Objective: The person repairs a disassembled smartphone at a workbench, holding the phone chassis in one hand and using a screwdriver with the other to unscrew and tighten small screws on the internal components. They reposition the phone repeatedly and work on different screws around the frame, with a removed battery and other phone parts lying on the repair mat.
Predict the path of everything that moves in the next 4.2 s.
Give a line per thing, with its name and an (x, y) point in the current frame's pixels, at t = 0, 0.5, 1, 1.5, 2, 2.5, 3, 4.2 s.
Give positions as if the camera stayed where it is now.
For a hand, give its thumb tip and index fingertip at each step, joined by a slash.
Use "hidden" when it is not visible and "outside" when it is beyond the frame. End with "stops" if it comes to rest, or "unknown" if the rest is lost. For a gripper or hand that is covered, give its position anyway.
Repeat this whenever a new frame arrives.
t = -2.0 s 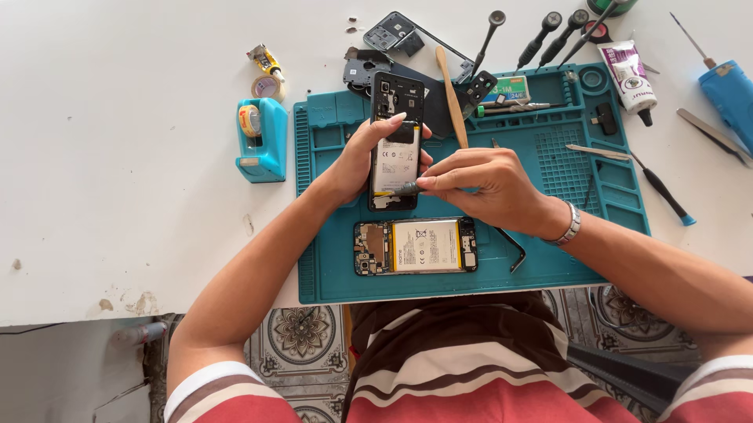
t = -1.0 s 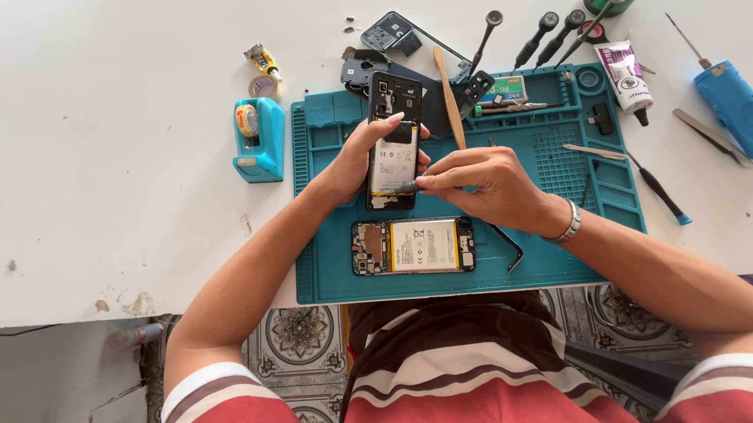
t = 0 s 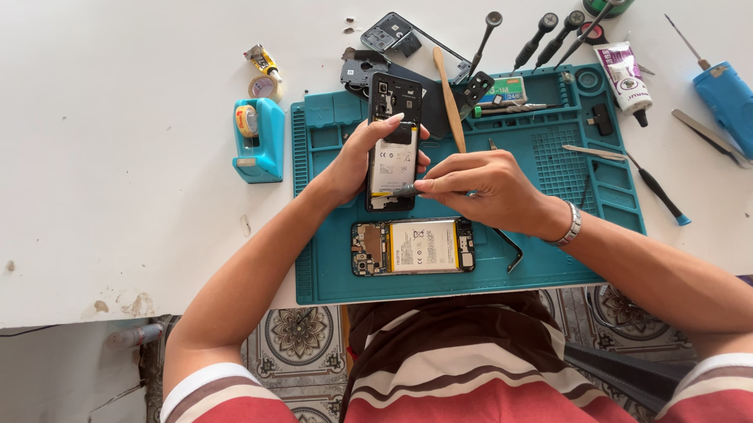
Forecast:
dark precision screwdriver: (412, 190) (412, 191) (419, 199) (426, 207) (416, 209) (424, 203) stops
right hand: (431, 197)/(420, 191) (429, 202)/(416, 191) (434, 221)/(385, 198) (437, 221)/(381, 199) (434, 220)/(403, 192) (425, 216)/(415, 192) stops

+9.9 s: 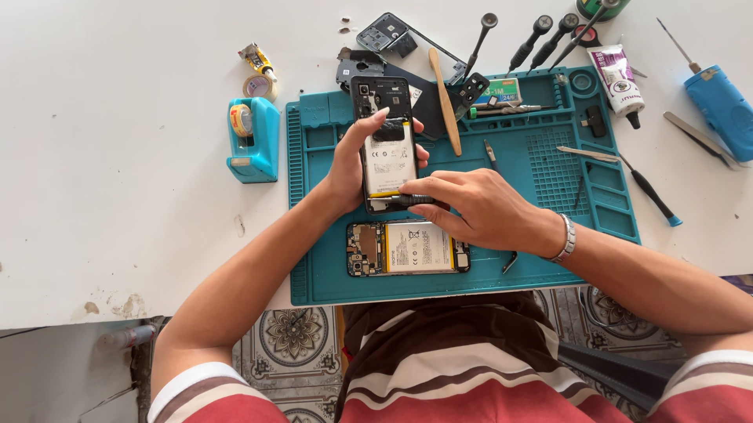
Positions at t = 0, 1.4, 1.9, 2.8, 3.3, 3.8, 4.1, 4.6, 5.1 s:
black phone chassis with battery: (386, 145) (388, 145) (388, 145) (371, 148) stops
dark precision screwdriver: (419, 200) (419, 200) (421, 201) (421, 215) (423, 215) stops
left hand: (374, 114)/(417, 128) (377, 114)/(420, 128) (378, 115)/(420, 130) (366, 125)/(390, 133) (371, 130)/(381, 119) (384, 135)/(382, 111) stops
right hand: (418, 215)/(403, 191) (418, 214)/(406, 192) (419, 215)/(408, 194) (412, 231)/(412, 210) (418, 235)/(417, 201) (416, 240)/(419, 212) (416, 241)/(421, 214) (417, 235)/(420, 217) (418, 236)/(421, 206)

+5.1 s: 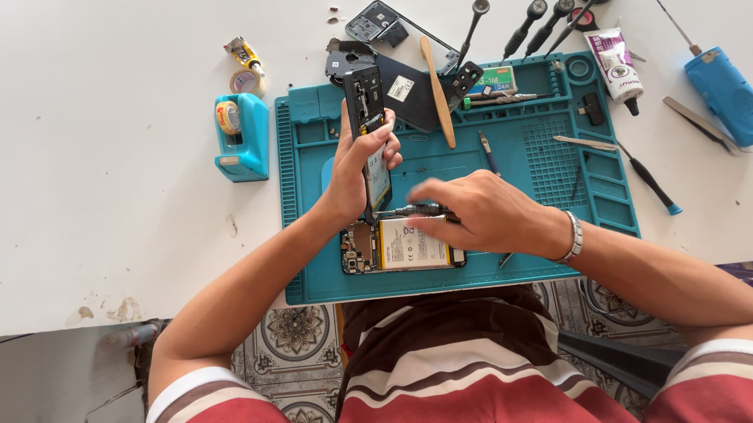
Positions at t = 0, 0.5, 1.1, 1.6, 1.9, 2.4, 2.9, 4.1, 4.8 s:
dark precision screwdriver: (424, 210) (422, 212) (422, 211) (425, 212) (423, 214) (423, 213) (424, 213) (425, 216) (453, 155)
left hand: (380, 131)/(376, 104) (378, 127)/(375, 104) (382, 132)/(376, 106) (391, 136)/(380, 105) (386, 133)/(377, 107) (387, 133)/(378, 107) (388, 131)/(378, 108) (387, 136)/(380, 107) (370, 115)/(375, 111)
right hand: (415, 229)/(417, 199) (416, 231)/(416, 201) (409, 227)/(421, 207) (415, 229)/(429, 205) (414, 231)/(432, 209) (413, 231)/(418, 201) (412, 228)/(415, 210) (411, 229)/(419, 215) (439, 173)/(445, 156)

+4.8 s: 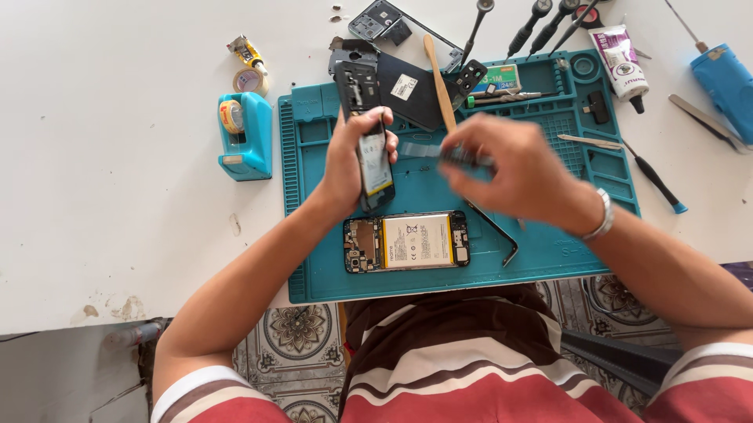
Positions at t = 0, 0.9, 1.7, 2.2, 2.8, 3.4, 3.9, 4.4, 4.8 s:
black phone chassis with battery: (367, 137) (363, 135) (363, 133) (364, 134) (364, 133) (376, 138) (382, 144) stops
dark precision screwdriver: (456, 154) (453, 136) (447, 147) (444, 150) (449, 140) stops
left hand: (372, 114)/(378, 110) (361, 107)/(388, 119) (359, 107)/(389, 119) (360, 107)/(389, 119) (362, 107)/(392, 117) (375, 109)/(411, 129) (384, 114)/(420, 134) (383, 112)/(413, 114) (387, 112)/(415, 114)
right hand: (442, 172)/(448, 155) (442, 158)/(444, 142) (439, 167)/(438, 150) (435, 169)/(435, 150) (437, 159)/(438, 140) (440, 155)/(439, 130) (439, 156)/(436, 131) (437, 159)/(433, 136) (440, 154)/(438, 131)

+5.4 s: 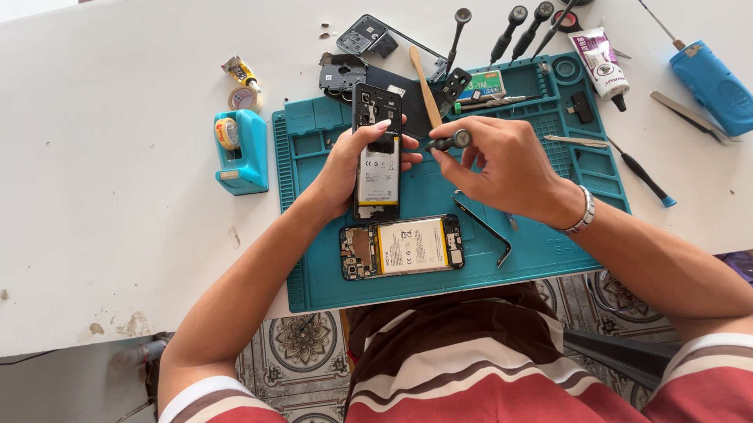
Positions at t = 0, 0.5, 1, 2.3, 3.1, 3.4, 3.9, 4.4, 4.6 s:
dark precision screwdriver: (448, 142) (457, 128) (458, 128) (443, 145) (444, 147) stops
left hand: (380, 122)/(405, 123) (385, 122)/(408, 135) (384, 122)/(407, 139) (383, 123)/(406, 123) (385, 123)/(408, 120) (385, 121)/(408, 127) (385, 123)/(409, 119) stops
right hand: (438, 157)/(437, 138) (448, 145)/(447, 128) (447, 149)/(447, 129) (436, 162)/(435, 140) (437, 164)/(435, 140) (438, 161)/(430, 140) stops

